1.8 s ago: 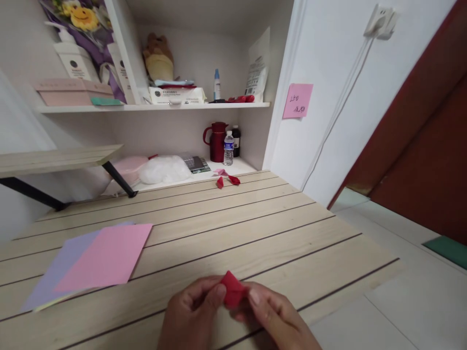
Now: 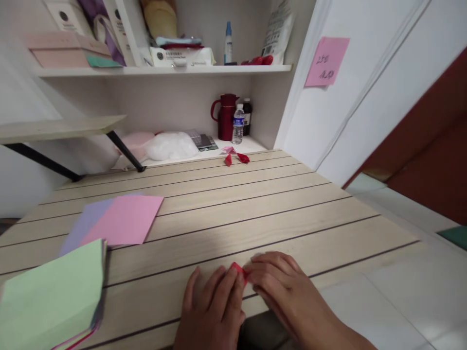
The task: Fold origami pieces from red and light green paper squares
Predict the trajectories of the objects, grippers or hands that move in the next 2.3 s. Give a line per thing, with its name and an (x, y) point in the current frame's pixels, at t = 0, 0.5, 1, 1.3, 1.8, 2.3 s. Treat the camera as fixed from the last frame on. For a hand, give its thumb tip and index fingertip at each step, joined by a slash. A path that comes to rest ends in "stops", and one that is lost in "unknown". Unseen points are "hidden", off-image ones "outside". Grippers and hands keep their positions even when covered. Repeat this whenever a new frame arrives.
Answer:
folded red origami paper: (239, 272) (241, 290) (240, 305) (237, 303) (238, 298) (237, 296)
left hand: (239, 302)/(248, 281) (229, 310)/(239, 292) (227, 319)/(242, 307) (227, 314)/(231, 313) (225, 297)/(227, 304) (224, 294)/(226, 305)
right hand: (258, 285)/(243, 279) (260, 301)/(240, 279) (257, 312)/(246, 310) (256, 306)/(251, 310) (251, 297)/(250, 305) (251, 293)/(246, 290)

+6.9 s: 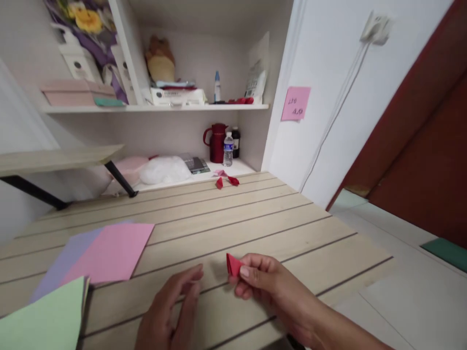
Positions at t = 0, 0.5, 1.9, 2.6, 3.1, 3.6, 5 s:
folded red origami paper: (233, 266) (213, 207) (202, 227) (213, 225) (212, 229) (213, 235) (217, 238)
left hand: (201, 275)/(200, 262) (204, 219)/(206, 213) (200, 222)/(210, 225) (209, 228)/(208, 228) (211, 228)/(215, 226) (210, 229)/(214, 231) (212, 232)/(215, 233)
right hand: (236, 270)/(237, 280) (214, 212)/(213, 218) (206, 236)/(204, 222) (212, 221)/(213, 232) (212, 224)/(213, 234) (213, 227)/(215, 237) (212, 230)/(210, 246)

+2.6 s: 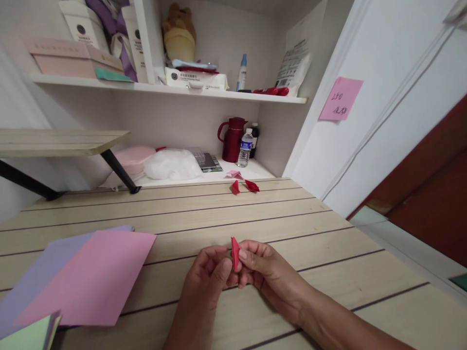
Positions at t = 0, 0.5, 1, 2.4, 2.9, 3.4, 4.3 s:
folded red origami paper: (235, 255) (234, 262) (237, 273) (243, 279) (235, 271) (235, 271) (235, 275)
left hand: (230, 260)/(225, 254) (236, 263)/(236, 255) (234, 264)/(236, 263) (236, 269)/(239, 269) (231, 263)/(231, 260) (234, 263)/(233, 263) (237, 266)/(229, 280)
right hand: (237, 252)/(235, 265) (237, 256)/(237, 271) (239, 263)/(240, 277) (237, 266)/(231, 288) (239, 262)/(236, 271) (236, 266)/(237, 274) (233, 272)/(234, 279)

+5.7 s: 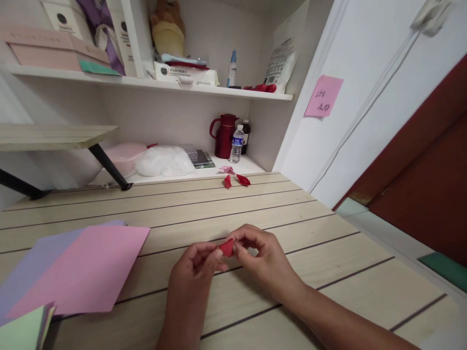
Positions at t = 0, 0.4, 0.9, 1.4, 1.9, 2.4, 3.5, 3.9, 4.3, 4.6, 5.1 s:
folded red origami paper: (227, 248) (222, 253) (224, 254) (221, 252) (220, 250) (224, 247) (218, 253) (225, 256) (227, 254) (223, 255) (228, 256)
left hand: (224, 248)/(218, 247) (221, 249)/(224, 249) (224, 253)/(226, 251) (225, 253)/(224, 244) (222, 254)/(226, 250) (222, 254)/(224, 247) (212, 258)/(218, 259) (212, 260)/(222, 257) (222, 260)/(225, 252) (216, 260)/(221, 263) (215, 261)/(222, 266)
right hand: (236, 249)/(226, 249) (231, 252)/(219, 250) (230, 254)/(220, 256) (229, 252)/(218, 252) (229, 248)/(218, 247) (228, 248)/(226, 251) (227, 256)/(226, 260) (227, 255)/(223, 249) (235, 253)/(231, 255) (229, 256)/(226, 261) (232, 258)/(227, 256)

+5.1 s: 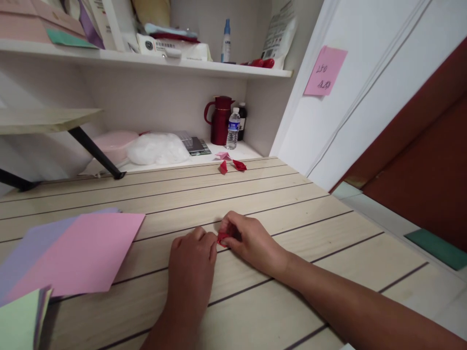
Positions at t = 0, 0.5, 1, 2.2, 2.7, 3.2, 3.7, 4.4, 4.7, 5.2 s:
folded red origami paper: (223, 238) (224, 240) (220, 236) (225, 235) (223, 231) (219, 229) (216, 227) (218, 225) (227, 222) (224, 227)
left hand: (210, 243)/(217, 247) (216, 244)/(226, 238) (210, 261)/(224, 247) (215, 238)/(221, 230) (217, 235)/(221, 238) (217, 229)/(217, 233) (217, 228)/(219, 227) (213, 228)/(218, 225) (214, 228)/(215, 221) (217, 229)/(220, 227)
right hand: (227, 240)/(221, 237) (240, 241)/(224, 240) (236, 255)/(222, 245) (225, 241)/(216, 222) (221, 232)/(221, 235) (219, 227)/(221, 235) (212, 230)/(223, 237) (218, 237)/(217, 225) (225, 227)/(221, 219) (219, 232)/(221, 232)

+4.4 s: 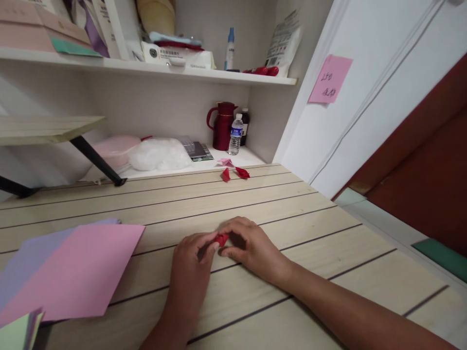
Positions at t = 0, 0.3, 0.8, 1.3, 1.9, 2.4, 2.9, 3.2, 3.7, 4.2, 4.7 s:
folded red origami paper: (221, 239) (231, 236) (228, 242) (224, 245) (226, 249) (225, 252) (223, 244) (224, 236) (223, 231) (226, 231) (229, 235)
left hand: (216, 243)/(221, 239) (218, 243)/(218, 235) (220, 244)/(224, 242) (217, 245)/(222, 248) (221, 246)/(224, 240) (221, 246)/(224, 251) (214, 239)/(218, 243) (213, 236)/(215, 237) (212, 233)/(211, 234) (218, 237)/(210, 218) (217, 241)/(222, 241)
right hand: (221, 252)/(220, 239) (228, 241)/(225, 233) (222, 248)/(224, 248) (228, 242)/(224, 237) (228, 242)/(227, 247) (229, 244)/(227, 251) (229, 237)/(228, 242) (230, 227)/(230, 232) (233, 223)/(234, 226) stops

